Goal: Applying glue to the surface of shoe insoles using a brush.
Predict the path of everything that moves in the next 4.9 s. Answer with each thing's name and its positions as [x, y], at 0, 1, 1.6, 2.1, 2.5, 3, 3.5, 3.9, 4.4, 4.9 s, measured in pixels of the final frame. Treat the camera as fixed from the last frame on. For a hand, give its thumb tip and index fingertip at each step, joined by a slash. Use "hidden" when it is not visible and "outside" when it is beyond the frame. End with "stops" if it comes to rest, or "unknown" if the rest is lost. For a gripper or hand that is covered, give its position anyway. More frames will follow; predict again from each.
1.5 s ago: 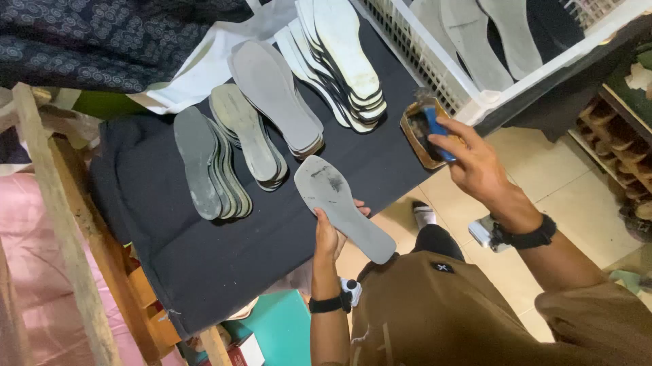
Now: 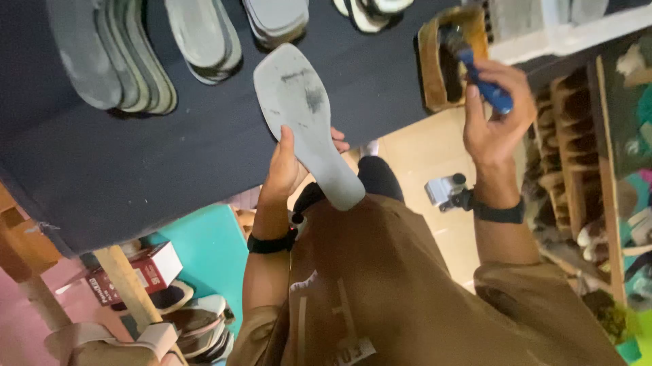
gray insole with dark smudges: [307, 124] [300, 120] [307, 130] [319, 139] [319, 131] [318, 135] [315, 127] [319, 133] [315, 139] [317, 140]
blue-handled glue brush: [477, 73] [515, 84] [554, 60] [535, 93] [391, 127] [361, 188] [345, 164] [378, 114] [369, 161] [374, 185]
left hand: [279, 123]/[332, 131] [260, 116]/[322, 116] [257, 123]/[321, 109] [272, 119]/[324, 102] [276, 110]/[326, 101] [276, 116]/[325, 97] [277, 113]/[313, 103] [278, 116]/[329, 111] [273, 123]/[309, 102] [277, 123]/[325, 108]
right hand: [475, 85]/[485, 76] [501, 94]/[519, 87] [549, 71]/[568, 64] [543, 97]/[561, 93] [388, 141]/[391, 131] [364, 203]/[359, 197] [342, 179]/[343, 170] [370, 120]/[373, 108] [363, 173]/[362, 161] [372, 201]/[372, 191]

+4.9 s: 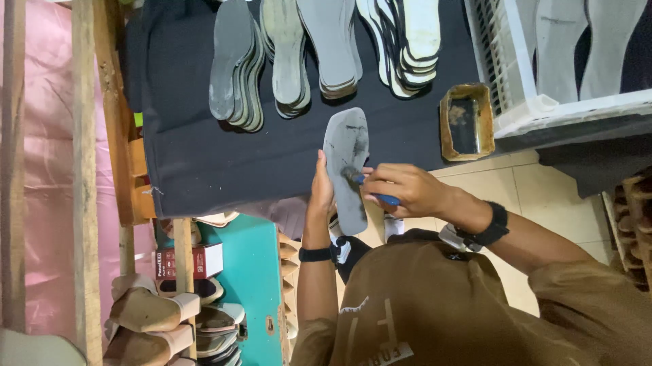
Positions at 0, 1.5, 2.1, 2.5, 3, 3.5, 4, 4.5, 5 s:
gray insole with dark smudges: [346, 170] [345, 166] [345, 169] [344, 163] [337, 165] [342, 162] [339, 157] [338, 156] [334, 155]
blue-handled glue brush: [370, 187] [370, 197] [356, 181] [359, 210] [343, 211] [352, 162] [356, 202] [359, 222] [362, 211]
left hand: [320, 150]/[357, 149] [316, 145]/[352, 143] [315, 145]/[348, 142] [314, 145]/[353, 144] [311, 147]/[348, 139] [315, 151]/[349, 150] [309, 145]/[352, 140] [306, 145]/[351, 138] [302, 146]/[348, 137]
right hand: [367, 200]/[366, 190] [370, 209]/[370, 199] [361, 195]/[353, 185] [356, 217]/[354, 207] [343, 224]/[341, 212] [349, 166]/[350, 158] [353, 208]/[352, 202] [361, 234]/[355, 226] [363, 224]/[356, 216]

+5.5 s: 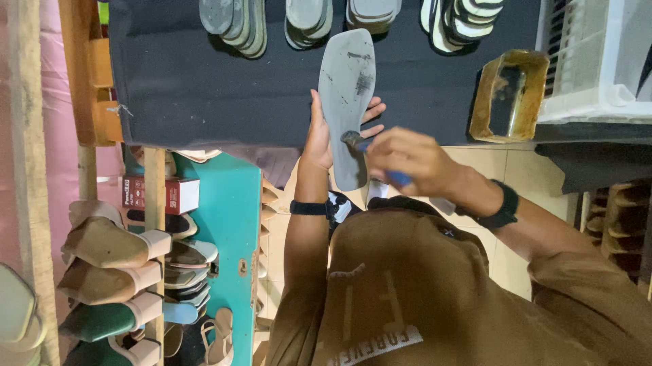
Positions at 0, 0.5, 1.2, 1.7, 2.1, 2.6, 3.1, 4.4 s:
gray insole with dark smudges: [345, 108] [346, 105] [346, 104] [345, 102] [345, 104] [345, 106] [348, 106] [386, 146]
blue-handled glue brush: [375, 158] [375, 147] [376, 158] [384, 127] [376, 177] [372, 134] [416, 153] [506, 91]
left hand: [309, 91]/[365, 86] [307, 90]/[363, 83] [307, 90]/[363, 82] [309, 86]/[365, 84] [313, 88]/[367, 88] [318, 87]/[371, 91] [321, 89]/[374, 91] [363, 113]/[407, 124]
right hand: [371, 174]/[374, 167] [371, 158]/[372, 150] [373, 172]/[373, 160] [377, 128]/[379, 117] [363, 179]/[360, 172] [347, 137]/[346, 128] [398, 155]/[397, 149] [487, 141]/[507, 117]

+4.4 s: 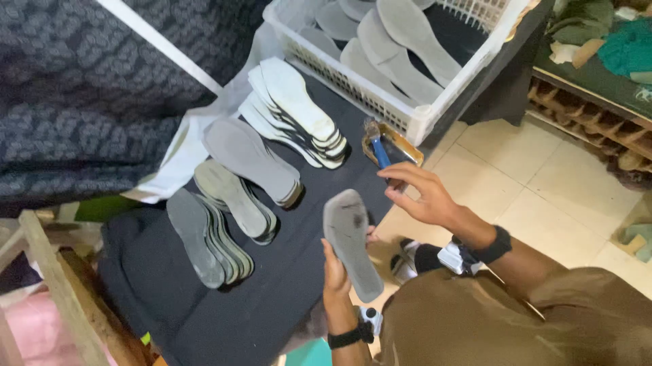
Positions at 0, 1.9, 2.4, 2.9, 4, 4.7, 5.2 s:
gray insole with dark smudges: [350, 243] hidden hidden [436, 3] [442, 49] stops
plain gray insole: [252, 159] [252, 159] [252, 159] [252, 159] [252, 159] [221, 169] [224, 169]
left hand: [320, 238]/[352, 215] [311, 214]/[322, 204] [309, 215]/[318, 204] [311, 215]/[320, 204] [305, 241]/[310, 229] [251, 310]/[261, 297] [236, 316]/[247, 302]

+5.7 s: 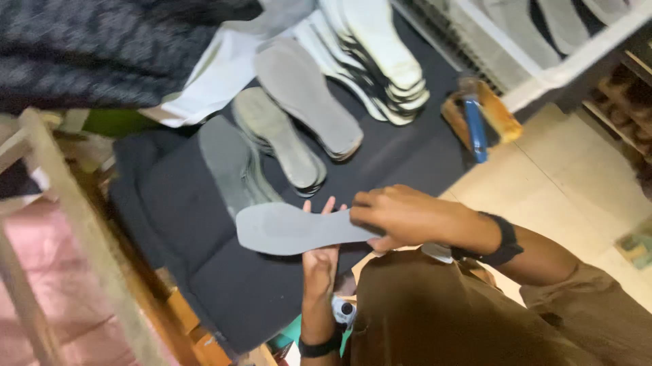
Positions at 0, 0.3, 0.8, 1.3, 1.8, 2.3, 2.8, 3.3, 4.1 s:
blue-handled glue brush: [474, 120] [474, 120] [475, 118] [501, 113] [509, 121] [504, 120] [549, 124] [538, 121] [434, 199]
plain gray insole: [306, 229] [333, 208] [396, 192] [380, 194] [377, 194] [378, 196] [382, 197] [389, 193] [389, 194]
left hand: [315, 250]/[310, 205] [333, 203]/[348, 183] [381, 191]/[414, 176] [370, 205]/[398, 175] [371, 206]/[394, 174] [370, 206]/[395, 178] [372, 202]/[398, 174] [375, 197]/[404, 177] [367, 200]/[391, 183]
right hand: [372, 245]/[360, 219] [448, 218]/[434, 191] [510, 163]/[489, 135] [536, 137]/[532, 119] [533, 123]/[539, 108] [528, 122]/[533, 107] [566, 117]/[579, 103] [565, 120]/[569, 105] [457, 216]/[450, 206]

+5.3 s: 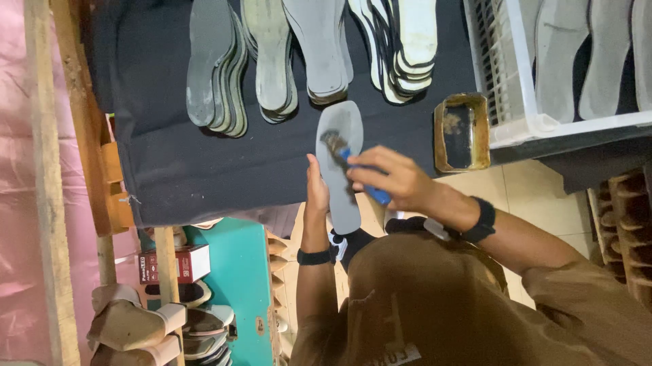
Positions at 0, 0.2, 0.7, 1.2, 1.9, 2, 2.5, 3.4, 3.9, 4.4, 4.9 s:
blue-handled glue brush: [356, 168] [361, 190] [370, 171] [371, 142] [355, 179] [347, 202] [355, 171] [336, 224] [337, 217] [338, 193] [342, 190]
plain gray insole: [339, 166] [339, 167] [336, 166] [337, 166] [340, 168] [338, 163] [342, 163] [336, 154] [327, 149] stops
left hand: [305, 156]/[340, 154] [306, 156]/[344, 156] [303, 156]/[344, 160] [306, 149]/[346, 157] [311, 151]/[347, 155] [309, 151]/[346, 151] [320, 152]/[350, 156] [309, 143]/[345, 145] [299, 144]/[337, 138] stops
right hand: [358, 184]/[353, 171] [362, 201]/[357, 189] [371, 190]/[365, 175] [364, 164]/[362, 152] [356, 191]/[352, 183] [348, 213]/[344, 205] [354, 187]/[351, 178] [339, 231]/[334, 223] [340, 227]/[334, 219] [344, 204]/[336, 194] [340, 205]/[337, 193]

